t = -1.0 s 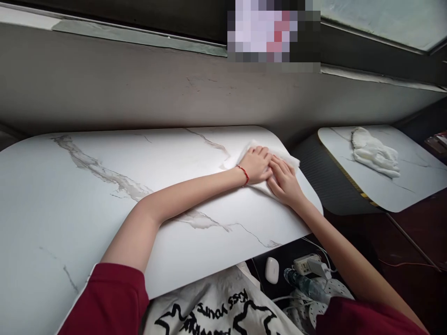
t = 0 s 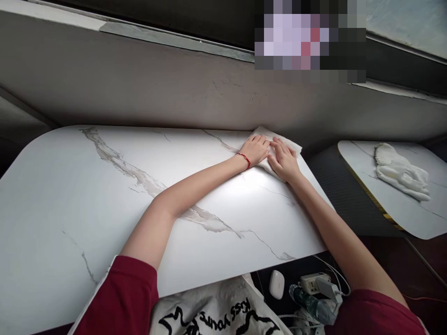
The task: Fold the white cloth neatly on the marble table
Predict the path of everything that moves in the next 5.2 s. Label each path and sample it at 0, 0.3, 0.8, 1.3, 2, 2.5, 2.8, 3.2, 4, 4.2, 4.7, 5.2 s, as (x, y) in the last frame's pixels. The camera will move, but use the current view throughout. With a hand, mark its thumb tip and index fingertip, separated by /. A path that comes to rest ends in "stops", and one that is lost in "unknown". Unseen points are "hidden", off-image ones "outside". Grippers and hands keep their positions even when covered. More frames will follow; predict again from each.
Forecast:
folded white cloth: (271, 154) (267, 148) (304, 193) (271, 178) (254, 146) (247, 210) (218, 219) (177, 151) (174, 153) (162, 187) (105, 262) (92, 181)
left hand: (268, 149)/(266, 144) (262, 146)/(265, 141) (295, 197)/(300, 185) (275, 189)/(277, 182) (260, 154)/(257, 149) (246, 205)/(240, 203) (214, 219)/(210, 203) (175, 148)/(174, 142) (167, 150)/(169, 149) (155, 185)/(161, 181) (82, 281)/(82, 266) (88, 182)/(81, 172)
right hand: (268, 155)/(266, 143) (266, 149)/(264, 137) (301, 198)/(300, 178) (276, 188)/(263, 170) (258, 151)/(248, 137) (258, 200)/(252, 202) (219, 206)/(219, 205) (177, 141)/(178, 140) (174, 145)/(174, 140) (161, 176)/(160, 171) (91, 278)/(78, 261) (86, 185)/(75, 167)

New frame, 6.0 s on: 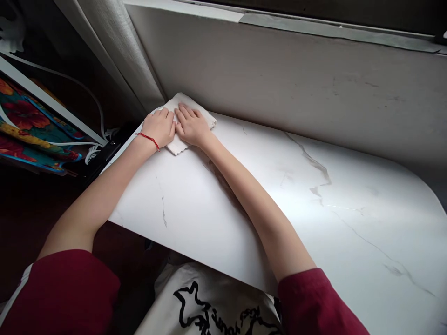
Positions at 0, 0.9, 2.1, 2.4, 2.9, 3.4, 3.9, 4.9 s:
folded white cloth: (177, 123) (130, 181) (227, 225) (238, 186) (275, 151) (279, 145) (288, 169) (348, 168)
left hand: (173, 123)/(173, 116) (138, 189)/(128, 171) (219, 229)/(226, 205) (236, 188)/(233, 173) (275, 152)/(280, 131) (280, 147)/(287, 125) (289, 172)/(296, 148) (357, 167)/(363, 144)
right hand: (177, 122)/(175, 110) (126, 185)/(120, 165) (218, 232)/(221, 197) (236, 190)/(233, 164) (276, 153)/(270, 135) (281, 146)/(275, 130) (291, 173)/(286, 151) (357, 165)/(350, 147)

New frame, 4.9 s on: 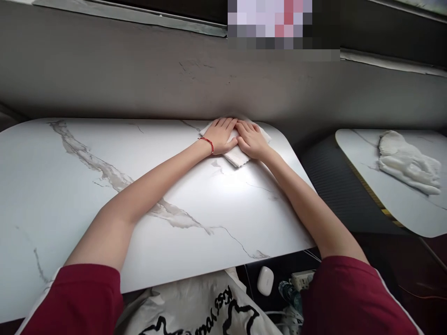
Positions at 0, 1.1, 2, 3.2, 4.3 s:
folded white cloth: (235, 142) (290, 199) (291, 216) (232, 143) (189, 160)
left hand: (236, 140)/(236, 121) (291, 201)/(293, 175) (288, 221)/(292, 189) (230, 144)/(232, 127) (188, 165)/(182, 139)
right hand: (237, 138)/(232, 126) (291, 198)/(285, 174) (291, 216)/(288, 189) (232, 144)/(229, 129) (190, 162)/(179, 146)

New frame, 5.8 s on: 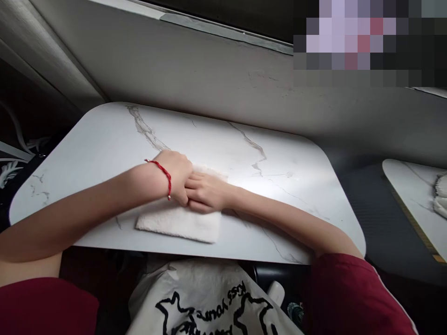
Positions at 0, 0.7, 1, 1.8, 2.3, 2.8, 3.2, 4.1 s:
folded white cloth: (183, 205) (158, 130) (161, 130) (112, 157) (179, 132) (194, 201) (228, 151) (250, 176)
left hand: (183, 199)/(182, 186) (153, 130)/(154, 119) (151, 131)/(149, 122) (101, 162)/(87, 140) (171, 134)/(169, 122) (188, 204)/(180, 182) (223, 154)/(221, 137) (241, 172)/(252, 157)
right hand: (183, 203)/(180, 202) (156, 123)/(146, 123) (155, 126)/(145, 125) (99, 156)/(86, 146) (177, 131)/(170, 124) (193, 206)/(178, 188) (226, 153)/(214, 143) (240, 174)/(237, 161)

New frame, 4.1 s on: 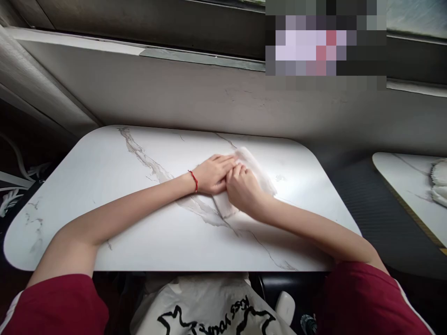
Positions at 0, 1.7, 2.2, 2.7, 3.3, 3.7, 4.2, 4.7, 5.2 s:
folded white cloth: (239, 183) (274, 193) (280, 209) (313, 207) (297, 157) (304, 200) (259, 180) (242, 154) (242, 154)
left hand: (229, 181)/(239, 165) (264, 199)/(270, 177) (272, 216)/(277, 206) (302, 209)/(306, 192) (290, 160)/(291, 147) (294, 206)/(295, 185) (252, 191)/(250, 171) (233, 160)/(233, 147) (233, 159)/(234, 145)
right hand: (228, 183)/(225, 169) (253, 193)/(258, 196) (262, 186)/(260, 180) (296, 185)/(284, 175) (290, 142)/(280, 138) (296, 182)/(286, 169) (247, 168)/(239, 159) (230, 140)/(224, 138) (229, 140)/(224, 137)

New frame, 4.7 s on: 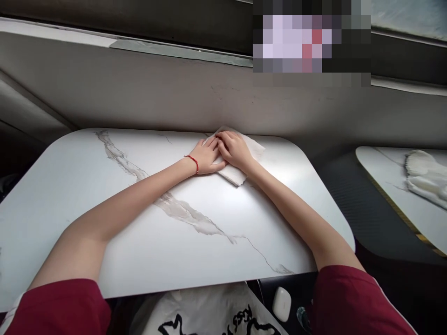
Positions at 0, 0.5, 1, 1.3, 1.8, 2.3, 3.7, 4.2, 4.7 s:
folded white cloth: (233, 156) (232, 156) (244, 190) (251, 229) (213, 171) (177, 159) (127, 204) (141, 155) (72, 216)
left hand: (224, 163)/(224, 149) (224, 162)/(224, 147) (237, 201)/(236, 179) (251, 245)/(250, 214) (204, 182)/(204, 165) (168, 170)/(168, 157) (121, 223)/(115, 205) (133, 168)/(132, 153) (52, 245)/(45, 210)
right hand: (220, 143)/(214, 140) (219, 142)/(213, 139) (230, 178)/(223, 167) (241, 217)/(229, 196) (192, 162)/(188, 155) (153, 151)/(151, 148) (84, 218)/(85, 206) (116, 152)/(112, 145) (10, 236)/(26, 208)

